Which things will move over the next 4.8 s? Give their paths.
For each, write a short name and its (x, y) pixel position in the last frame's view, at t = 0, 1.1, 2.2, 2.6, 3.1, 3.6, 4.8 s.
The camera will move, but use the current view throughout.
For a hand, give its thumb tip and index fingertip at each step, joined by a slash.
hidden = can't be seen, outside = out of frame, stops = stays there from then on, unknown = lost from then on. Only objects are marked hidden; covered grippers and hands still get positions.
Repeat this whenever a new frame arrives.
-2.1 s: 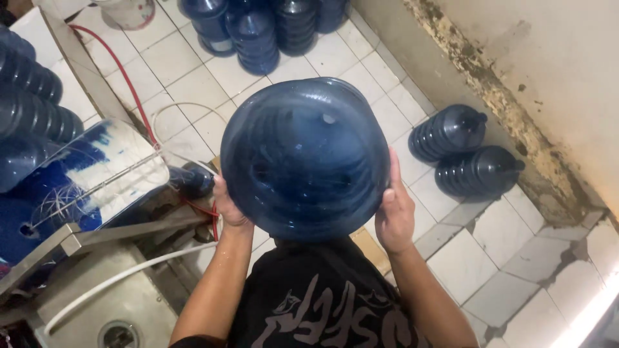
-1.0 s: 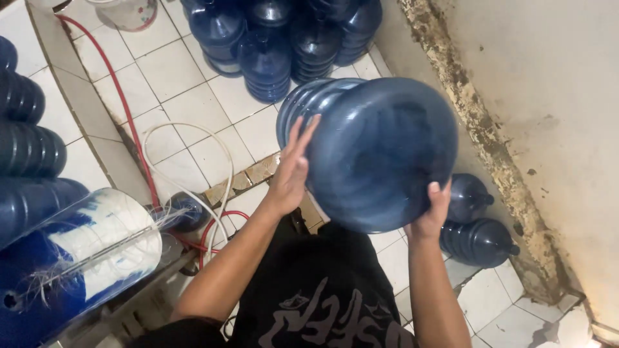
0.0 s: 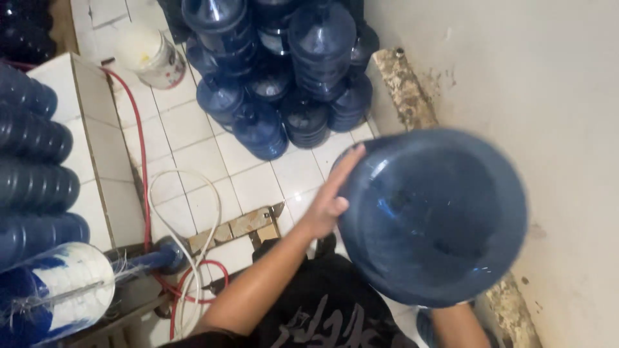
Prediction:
blue water jug: (426, 215) (268, 165) (298, 137) (296, 137) (294, 138) (297, 141) hidden
left hand: (337, 202)/(358, 151) (184, 201)/(205, 181) (272, 167)/(293, 172) (271, 168)/(291, 171) (272, 166)/(290, 171) (298, 171)/(285, 174) outside
right hand: (444, 218)/(424, 204) (363, 104)/(346, 109) (289, 134)/(297, 120) (287, 142)/(293, 128) (283, 141)/(290, 127) (293, 137)/(297, 114) (432, 343)/(427, 339)

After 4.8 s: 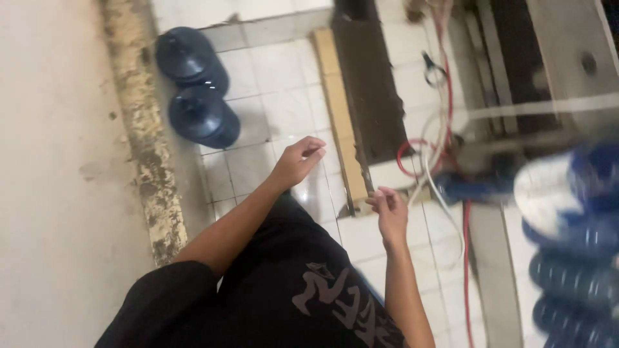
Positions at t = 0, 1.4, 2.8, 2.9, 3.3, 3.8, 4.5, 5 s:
blue water jug: (203, 118) (172, 104) outside outside outside outside outside outside
white water hose: (542, 106) (542, 106) (542, 106) (542, 106) (542, 106) (542, 106) (542, 106) outside
left hand: (321, 154)/(322, 147) (131, 146)/(138, 145) outside outside outside outside outside outside
right hand: (380, 194)/(379, 189) (204, 129)/(205, 118) (389, 41)/(427, 53) (438, 94)/(472, 109) outside outside outside outside

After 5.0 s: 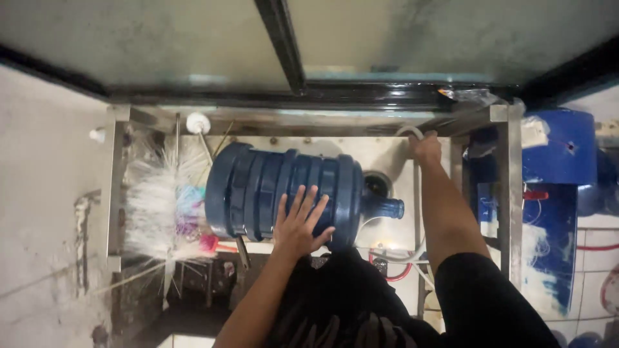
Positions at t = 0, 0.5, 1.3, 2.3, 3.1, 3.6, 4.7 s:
blue water jug: (288, 195) (281, 200) (274, 194) (284, 198) (289, 197) (291, 195) (300, 206)
white water hose: (418, 164) (409, 194) (394, 266) (380, 235) (364, 228) (306, 220) (295, 210)
left hand: (333, 227)/(325, 196) (328, 221)/(321, 190) (343, 206)/(340, 176) (333, 199)/(314, 169) (253, 191)/(233, 170) (251, 189)/(221, 162) (256, 181)/(240, 163)
right hand: (410, 137)/(424, 136) (417, 237)/(417, 223) (388, 312)/(395, 292) (400, 285)/(401, 263) (353, 283)/(356, 260) (291, 272)/(297, 248) (273, 271)/(280, 246)

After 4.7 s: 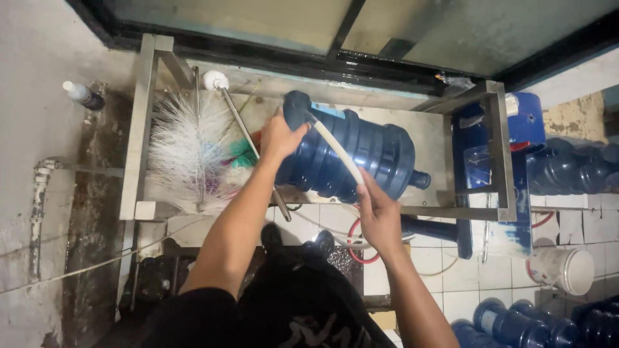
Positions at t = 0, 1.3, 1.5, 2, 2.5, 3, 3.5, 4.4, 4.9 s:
blue water jug: (346, 155) (350, 162) (355, 158) (347, 146) (337, 151) (330, 151) (303, 149) (355, 130) (355, 124)
white water hose: (343, 157) (351, 171) (351, 183) (349, 191) (397, 202) (412, 208) (410, 205) (426, 186) (429, 172)
left hand: (308, 127)/(288, 110) (306, 176)/(277, 152) (311, 153)/(277, 132) (302, 134)/(279, 117) (375, 162)/(363, 127) (387, 152)/(375, 128) (388, 174)/(390, 159) (419, 165)/(418, 152) (412, 163)/(418, 142)
right hand: (360, 188)/(362, 169) (364, 206)/(366, 187) (371, 211)/(372, 192) (380, 220)/(381, 202) (427, 232)/(429, 216) (458, 233)/(454, 220) (461, 225)/(454, 214) (503, 214)/(498, 198) (498, 210)/(490, 193)

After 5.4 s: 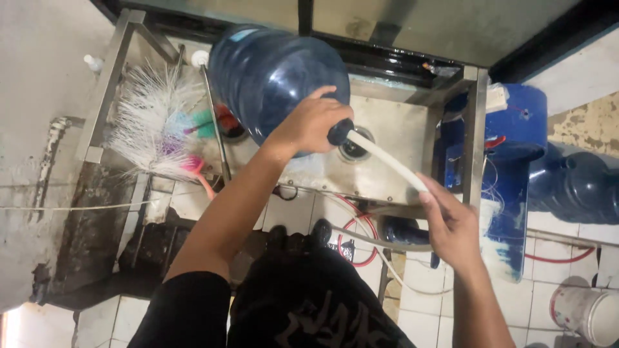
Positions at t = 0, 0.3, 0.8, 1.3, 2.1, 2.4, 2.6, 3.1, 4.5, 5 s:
blue water jug: (280, 87) (298, 77) (300, 77) (278, 67) (272, 50) (291, 62) (316, 82) (389, 254) outside (448, 334)
white water hose: (392, 162) (382, 172) (387, 170) (422, 160) (404, 153) (422, 169) stops
left hand: (340, 135)/(347, 121) (351, 138)/(353, 117) (338, 134)/(338, 109) (290, 95)/(276, 78) (259, 84)/(236, 67) (294, 96)/(280, 79) (308, 106)/(303, 94) (327, 216)/(339, 194) (436, 293)/(423, 284) (440, 256)/(422, 242)
right hand: (423, 195)/(421, 177) (416, 205)/(416, 185) (419, 219)/(420, 199) (429, 138)/(439, 131) (410, 126)/(430, 124) (372, 193)/(383, 184) (388, 232)/(397, 222) outside outside outside

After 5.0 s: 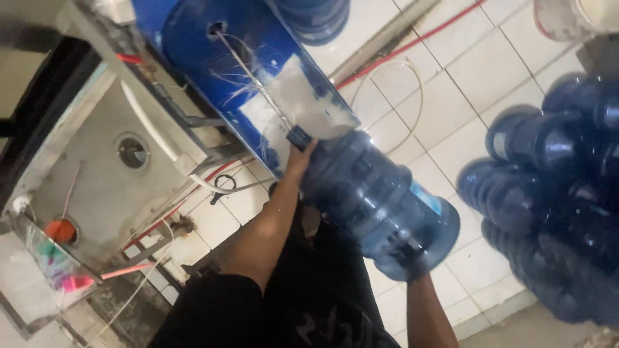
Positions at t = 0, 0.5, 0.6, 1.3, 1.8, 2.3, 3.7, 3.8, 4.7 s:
blue water jug: (379, 205) (324, 149) (311, 144) (309, 121) (299, 126) (292, 133) (283, 121) (292, 125) (295, 133)
left hand: (317, 141)/(305, 137) (302, 124)/(274, 99) (296, 131)/(268, 97) (163, 15)/outside (233, 146)/(224, 122) (251, 158)/(242, 134) (256, 163)/(249, 134) (256, 163)/(249, 135) (256, 168)/(249, 141)
right hand: (425, 218)/(403, 206) (364, 170)/(343, 161) (361, 166)/(341, 155) (361, 158)/(376, 155) (359, 149)/(370, 143) (333, 175)/(321, 159) (361, 189)/(369, 176) (379, 164)/(377, 155) (371, 157)/(357, 152)

